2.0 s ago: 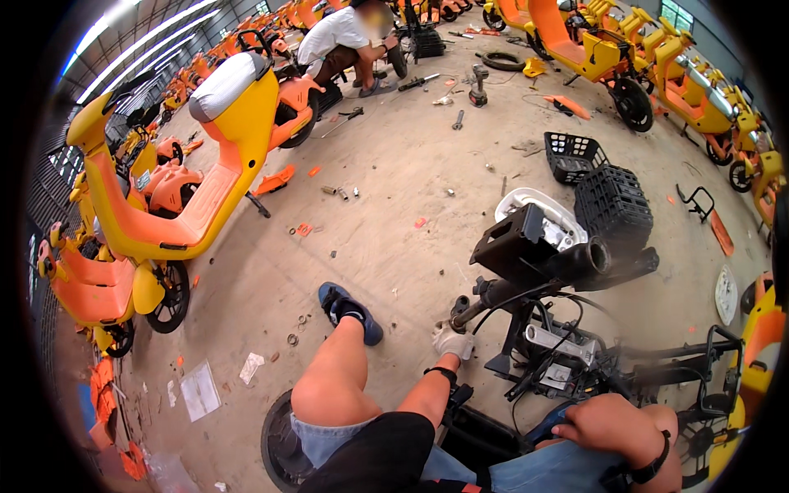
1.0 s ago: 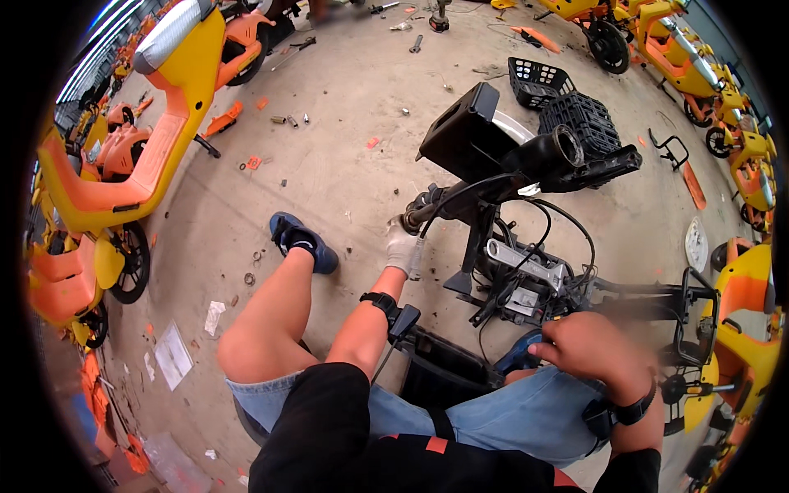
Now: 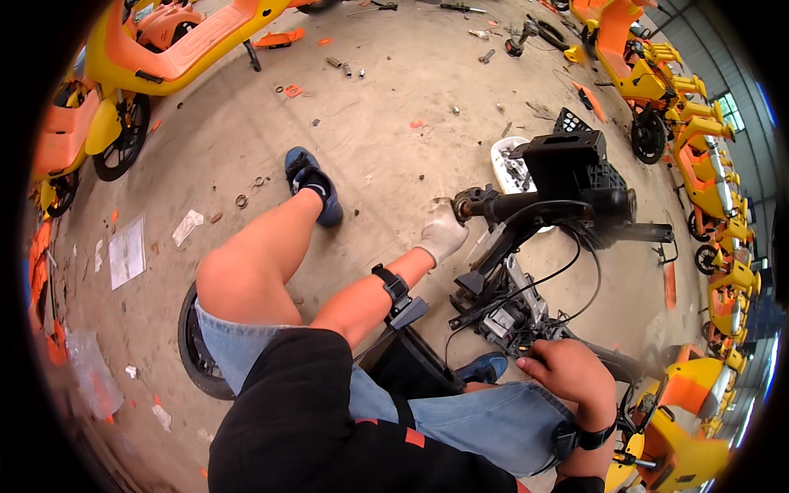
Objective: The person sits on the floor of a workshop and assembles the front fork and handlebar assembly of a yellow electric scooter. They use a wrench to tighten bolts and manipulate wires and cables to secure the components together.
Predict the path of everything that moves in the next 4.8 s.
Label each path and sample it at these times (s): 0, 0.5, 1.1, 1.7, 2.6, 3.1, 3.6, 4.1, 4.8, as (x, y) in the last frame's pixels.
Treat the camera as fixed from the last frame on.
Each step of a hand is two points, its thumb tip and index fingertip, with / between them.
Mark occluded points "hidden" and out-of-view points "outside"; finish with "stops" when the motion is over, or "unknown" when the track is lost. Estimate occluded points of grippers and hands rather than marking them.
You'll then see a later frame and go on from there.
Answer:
black front fork steering stem: (466, 207) (463, 204) (567, 194) (518, 143) (505, 134) (544, 184) (594, 218) (588, 219) (544, 207)
left hand: (457, 220)/(449, 208) (456, 219)/(448, 207) (479, 225)/(478, 205) (474, 229)/(481, 212) (465, 202)/(468, 199) (471, 212)/(467, 219) (504, 230)/(502, 219) (504, 229)/(500, 220) (482, 219)/(473, 215)
right hand: (520, 364)/(539, 364) (513, 358)/(528, 357) (516, 361)/(528, 359) (511, 355)/(514, 354) (443, 292)/(430, 281) (446, 276)/(444, 270) (463, 271)/(466, 264) (459, 254)/(458, 242) (444, 213)/(436, 207)

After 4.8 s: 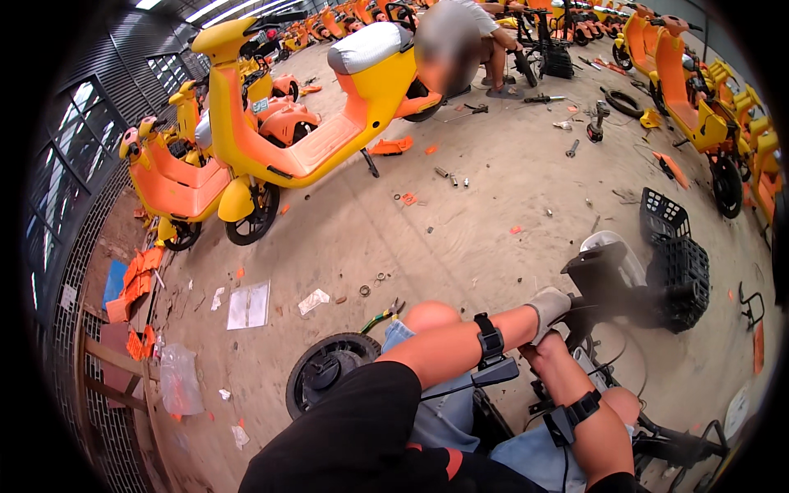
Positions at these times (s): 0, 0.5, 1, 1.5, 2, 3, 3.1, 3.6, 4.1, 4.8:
black front fork steering stem: (616, 302) (608, 287) (593, 271) (601, 279) (621, 312) (625, 333) (626, 333) (570, 270) (553, 269) (559, 293)
silver headset ring nut: (365, 291) (365, 291) (365, 291) (365, 291) (365, 291) (359, 296) (373, 292) (565, 249) (682, 289) (682, 288)
left hand: (564, 317)/(558, 314) (561, 303)/(553, 304) (480, 269)/(485, 257) (314, 320)/(318, 321) (337, 316)/(336, 313) (360, 291)/(361, 289) (366, 286)/(369, 281) (522, 228)/(543, 216) (664, 302)/(689, 220) (677, 313)/(695, 255)
right hand: (529, 314)/(525, 309) (520, 302)/(517, 303) (526, 300)/(526, 301) (521, 308)/(519, 307) (535, 328)/(535, 329) (525, 339)/(523, 338) (527, 337)/(524, 336) (509, 311)/(509, 309) (505, 306)/(500, 303) (512, 316)/(503, 321)

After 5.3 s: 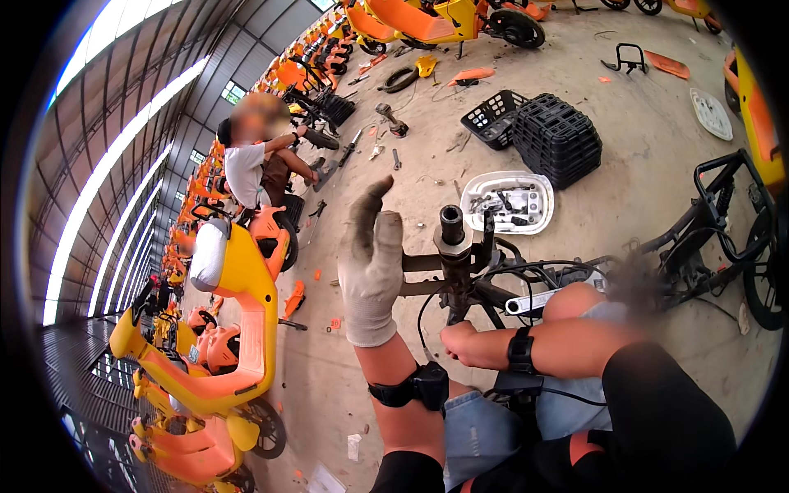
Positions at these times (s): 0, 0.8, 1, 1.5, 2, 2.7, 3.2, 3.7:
left hand: (394, 210)/(384, 183) (484, 246)/(441, 216) (478, 253)/(439, 228) (463, 257)/(448, 222) (477, 256)/(452, 220) (477, 255)/(452, 216) (484, 258)/(453, 215) (476, 254)/(454, 222)
right hand: (445, 335)/(445, 341) (445, 331)/(446, 338) (447, 335)/(444, 341) (446, 332)/(446, 338) (451, 335)/(449, 341) (450, 332)/(451, 338) (443, 321)/(451, 332) (449, 328)/(457, 329)

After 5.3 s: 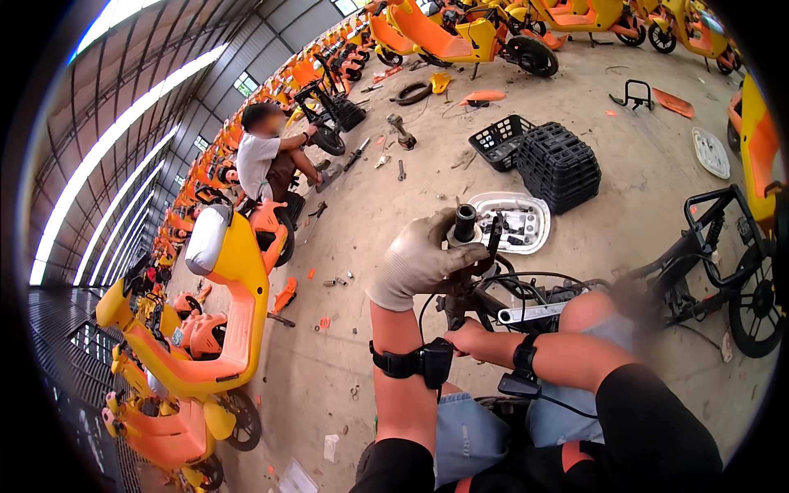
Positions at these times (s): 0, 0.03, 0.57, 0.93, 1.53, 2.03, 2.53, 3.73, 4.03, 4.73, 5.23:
black front fork steering stem: (460, 272) (459, 272) (465, 269) (470, 264) (469, 271) (464, 267) (462, 269) (458, 272) (459, 272) (425, 269) (447, 278)
left hand: (482, 254)/(470, 225) (481, 254)/(467, 226) (490, 244)/(457, 217) (482, 258)/(461, 195) (467, 235)/(441, 190) (413, 200)/(450, 202) (406, 192)/(443, 206) (486, 262)/(470, 205) (474, 255)/(454, 203) (471, 253)/(446, 194) (480, 248)/(455, 194)
right hand: (444, 336)/(453, 338) (444, 337)/(453, 339) (444, 335)/(453, 340) (446, 335)/(452, 336) (444, 337)/(453, 338) (444, 335)/(452, 341) (444, 337)/(453, 341) (442, 338)/(450, 343) (437, 338)/(447, 345) (457, 351)/(458, 349) (443, 339)/(451, 345)

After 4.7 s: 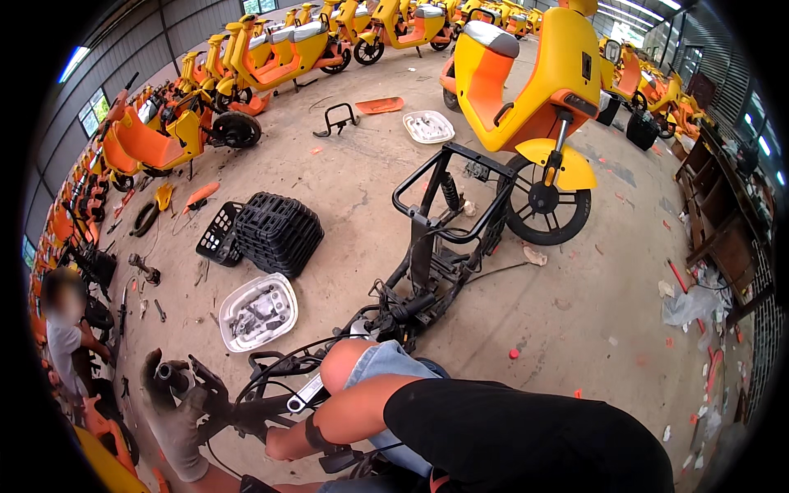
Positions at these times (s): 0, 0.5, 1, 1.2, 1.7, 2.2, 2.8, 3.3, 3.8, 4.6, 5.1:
black front fork steering stem: (216, 404) (236, 400) (243, 376) (249, 364) (255, 358) (257, 358) (256, 359) stops
silver headset ring nut: (181, 383) (185, 383) (189, 382) (190, 377) (179, 371) (180, 366) (179, 367) (180, 369) (179, 368) stops
left hand: (201, 392)/(159, 350) (207, 381)/(164, 345) (210, 388)/(176, 347) (211, 389)/(175, 346) (206, 380)/(160, 343) (204, 373)/(157, 338) (203, 373)/(160, 341) (204, 376)/(161, 342) (207, 376)/(155, 332) (208, 371)/(150, 325) (207, 370)/(150, 326)
right hand: (297, 451)/(297, 448) (277, 450)/(288, 450) (281, 441)/(289, 440) stops

